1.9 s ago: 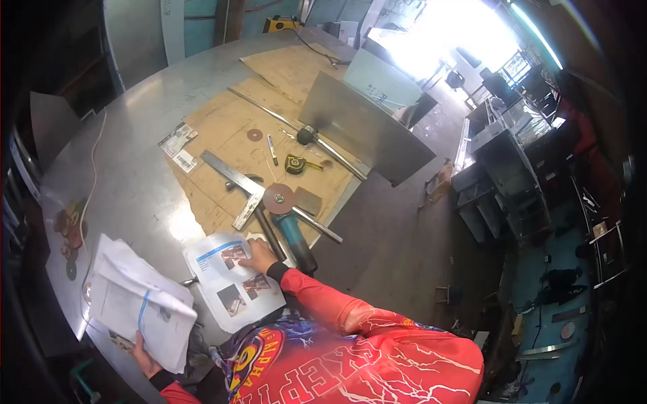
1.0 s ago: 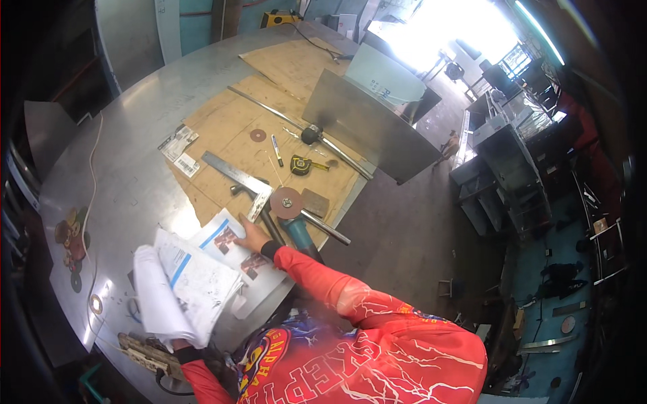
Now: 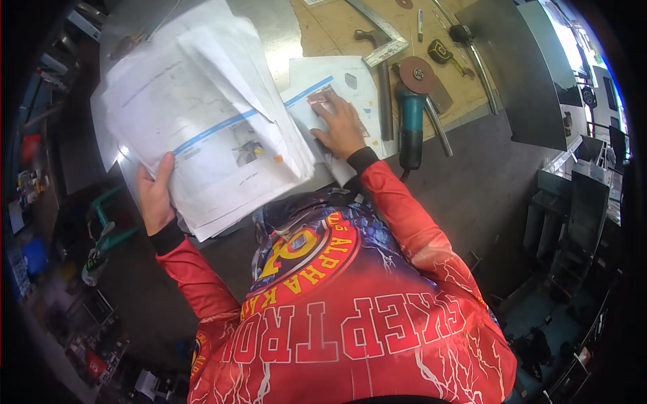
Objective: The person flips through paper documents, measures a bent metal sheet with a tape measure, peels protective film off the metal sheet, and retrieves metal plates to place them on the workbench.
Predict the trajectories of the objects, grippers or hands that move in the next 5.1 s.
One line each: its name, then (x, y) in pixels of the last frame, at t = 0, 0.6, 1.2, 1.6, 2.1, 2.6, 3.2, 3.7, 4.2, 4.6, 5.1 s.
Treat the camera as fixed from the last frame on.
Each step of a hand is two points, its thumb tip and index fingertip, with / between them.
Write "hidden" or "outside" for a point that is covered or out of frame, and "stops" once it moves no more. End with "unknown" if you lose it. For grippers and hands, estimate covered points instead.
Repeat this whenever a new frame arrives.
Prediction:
stack of printed papers: (207, 126) (307, 130) (222, 121) (236, 117) (265, 132) (269, 132) (206, 115) (311, 117) (267, 125) (242, 93) (308, 119)
printed sheet with folded corner: (212, 126) (315, 127) (331, 110) (347, 101) (347, 101) (347, 101) hidden hidden hidden hidden hidden
printed sheet with two kitchen photos: hidden hidden (228, 121) (238, 117) (267, 136) (274, 127) (328, 100) hidden hidden hidden hidden
printed sheet with long part sketch: hidden hidden hidden hidden hidden hidden (209, 110) (313, 119) (338, 107) (342, 128) hidden
printed sheet with rack drawing: hidden hidden hidden hidden hidden hidden hidden hidden (271, 119) (242, 93) (329, 105)
left hand: (169, 155)/(165, 143) (279, 137)/(274, 124) (196, 148)/(190, 141) (187, 149)/(181, 136) (217, 153)/(215, 140) (237, 147)/(233, 132) (175, 150)/(171, 136) (271, 130)/(272, 121) (240, 132)/(240, 128) (182, 118)/(182, 107) (282, 121)/(285, 118)
right hand: (316, 131)/(315, 106) (331, 121)/(354, 101) (360, 103)/(369, 94) (338, 94)/(316, 93) (324, 102)/(297, 113) (311, 137)/(322, 127) (365, 123)/(373, 106) (345, 110)/(355, 100) (371, 110)/(376, 115) (362, 106)/(387, 83) (364, 102)/(363, 108)

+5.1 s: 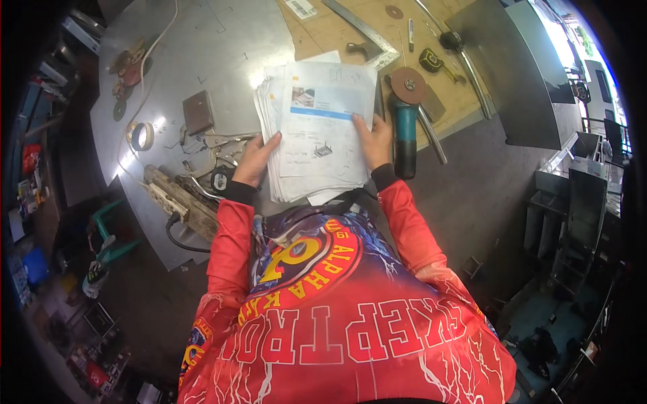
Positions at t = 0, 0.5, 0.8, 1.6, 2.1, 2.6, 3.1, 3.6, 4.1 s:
stack of printed papers: (303, 133) (207, 124) (298, 119) (206, 108) (307, 129) (239, 135) (193, 125) (296, 135) (298, 139)
printed sheet with rack drawing: (323, 119) (329, 131) hidden hidden hidden hidden hidden hidden hidden
printed sheet with dark square photo: hidden (209, 124) (300, 121) (329, 125) hidden hidden hidden hidden hidden
printed sheet with tray drawing: hidden hidden hidden (206, 108) (310, 131) (310, 126) (327, 123) hidden hidden
printed sheet with narrow box drawing: hidden hidden hidden hidden hidden (241, 140) (198, 126) (302, 139) (303, 141)
left hand: (279, 135)/(281, 132) (164, 150)/(170, 143) (249, 126)/(253, 122) (168, 142)/(181, 133) (264, 131)/(268, 125) (222, 144)/(226, 136) (167, 152)/(171, 146) (258, 139)/(260, 133) (268, 143)/(268, 137)
right hand: (357, 115)/(357, 121) (362, 110)/(382, 92) (341, 105)/(352, 97) (355, 113)/(377, 95) (347, 117)/(357, 116) (352, 114)/(356, 117) (356, 118)/(369, 112) (339, 121)/(339, 112) (338, 137)/(343, 130)

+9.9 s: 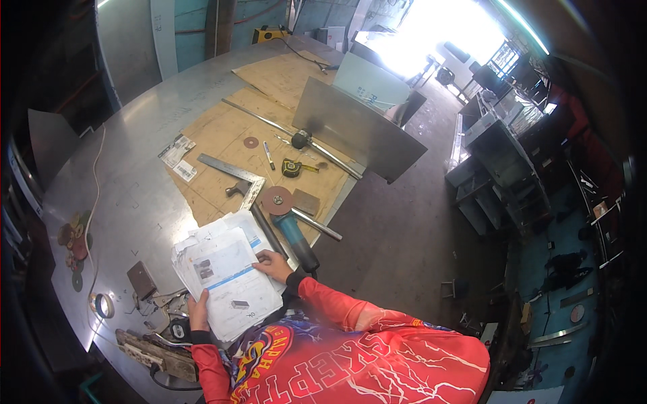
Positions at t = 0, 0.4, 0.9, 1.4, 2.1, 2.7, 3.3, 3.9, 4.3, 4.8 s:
stack of printed papers: (227, 278) (228, 278) (228, 278) (228, 278) (227, 279) (222, 287) (161, 332) (219, 299) (182, 317) (185, 289)
printed sheet with narrow box drawing: (233, 279) (232, 279) (232, 279) (232, 279) (231, 279) (232, 273) (241, 264) hidden hidden hidden
printed sheet with flat panel drawing: hidden hidden hidden hidden hidden hidden (167, 332) (221, 291) (238, 270) (237, 250)
printed sheet with elevation plans: hidden hidden hidden hidden hidden hidden hidden hidden (185, 316) (187, 291)
left hand: (205, 291)/(202, 285) (205, 291)/(203, 286) (204, 290)/(203, 285) (205, 290)/(204, 285) (205, 290)/(203, 285) (194, 296)/(195, 293) (146, 361)/(145, 355) (197, 314)/(197, 310) (169, 325)/(171, 321) (160, 300)/(165, 294)

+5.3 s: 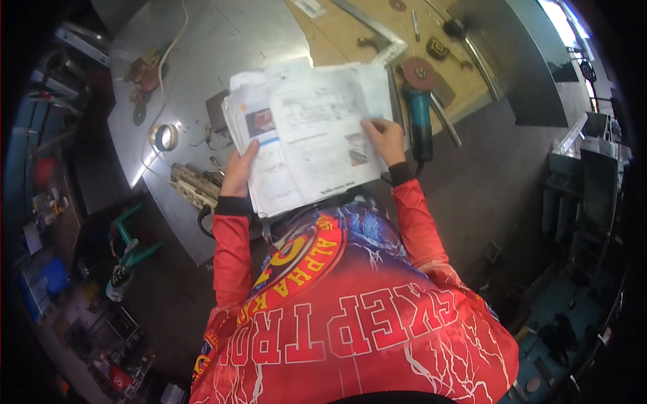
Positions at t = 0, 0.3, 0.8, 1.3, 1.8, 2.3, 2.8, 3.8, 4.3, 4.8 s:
stack of printed papers: (278, 141) (248, 136) (278, 132) (238, 129) (273, 133) (236, 137) (261, 130) (234, 133) (212, 124) (241, 135)
printed sheet with elevation plans: (323, 133) (362, 121) (372, 101) hidden hidden hidden hidden hidden hidden hidden
printed sheet with red photo: (263, 141) (254, 135) (293, 124) (353, 119) (362, 105) hidden hidden hidden hidden hidden
printed sheet with two blue bands: hidden hidden hidden (239, 133) (282, 136) (336, 123) (355, 102) hidden hidden hidden
printed sheet with orange photo: hidden hidden hidden hidden hidden (240, 140) (273, 127) (331, 99) hidden hidden
printed sheet with frame drawing: hidden hidden hidden hidden hidden hidden hidden (253, 125) (323, 114) (332, 108)
printed sheet with counter photo: hidden hidden hidden hidden hidden hidden hidden hidden (221, 123) (256, 125)
left hand: (249, 140)/(254, 138) (215, 149)/(224, 146) (242, 134)/(249, 130) (205, 140)/(210, 136) (240, 134)/(247, 132) (207, 142)/(217, 142) (232, 138)/(239, 135) (206, 144)/(215, 138) (186, 139)/(196, 132) (205, 139)/(214, 135)
right hand: (359, 122)/(364, 121) (387, 113)/(402, 99) (335, 119)/(340, 128) (374, 119)/(391, 104) (323, 122)/(335, 113) (371, 113)/(381, 108) (317, 121)/(320, 126) (289, 121)/(294, 122) (337, 106)/(360, 88) (295, 120)/(301, 127)

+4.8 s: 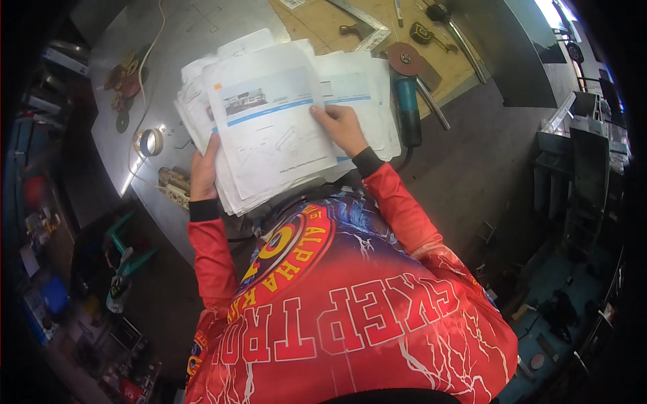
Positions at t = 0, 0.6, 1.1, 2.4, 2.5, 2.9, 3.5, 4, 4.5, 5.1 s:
stack of printed papers: (258, 126) (196, 137) (180, 143) (164, 127) (164, 127) (218, 126) (251, 110) stops
sheet with table drawing marked OK: hidden hidden hidden (244, 122) (243, 123) (299, 108) (345, 113) (341, 115) (337, 126) (394, 186)
dark rectangular metal block: (196, 112) (196, 112) (196, 112) (196, 112) (196, 112) (196, 112) (196, 112) (187, 109) (269, 124) (294, 147)
printed sheet with counter photo: (271, 116) (342, 107) (332, 86) hidden hidden hidden hidden hidden hidden hidden
printed sheet with cube drawing: hidden (232, 128) (243, 127) (321, 72) (321, 72) hidden hidden hidden hidden hidden
left hand: (216, 134)/(224, 129) (192, 139)/(202, 135) (205, 137)/(214, 133) (196, 135)/(206, 129) (196, 135)/(206, 129) (240, 120)/(247, 120) (232, 115)/(204, 103) (200, 112)/(178, 105) (279, 139)/(276, 115) (380, 156)/(381, 152)
right hand: (315, 109)/(318, 117) (370, 96)/(392, 82) (287, 105)/(295, 108) (287, 98)/(297, 99) (288, 98)/(297, 99) (339, 90)/(344, 94) (389, 103)/(384, 101) (389, 104)/(382, 101) (394, 121)/(383, 123) (442, 215)/(450, 204)

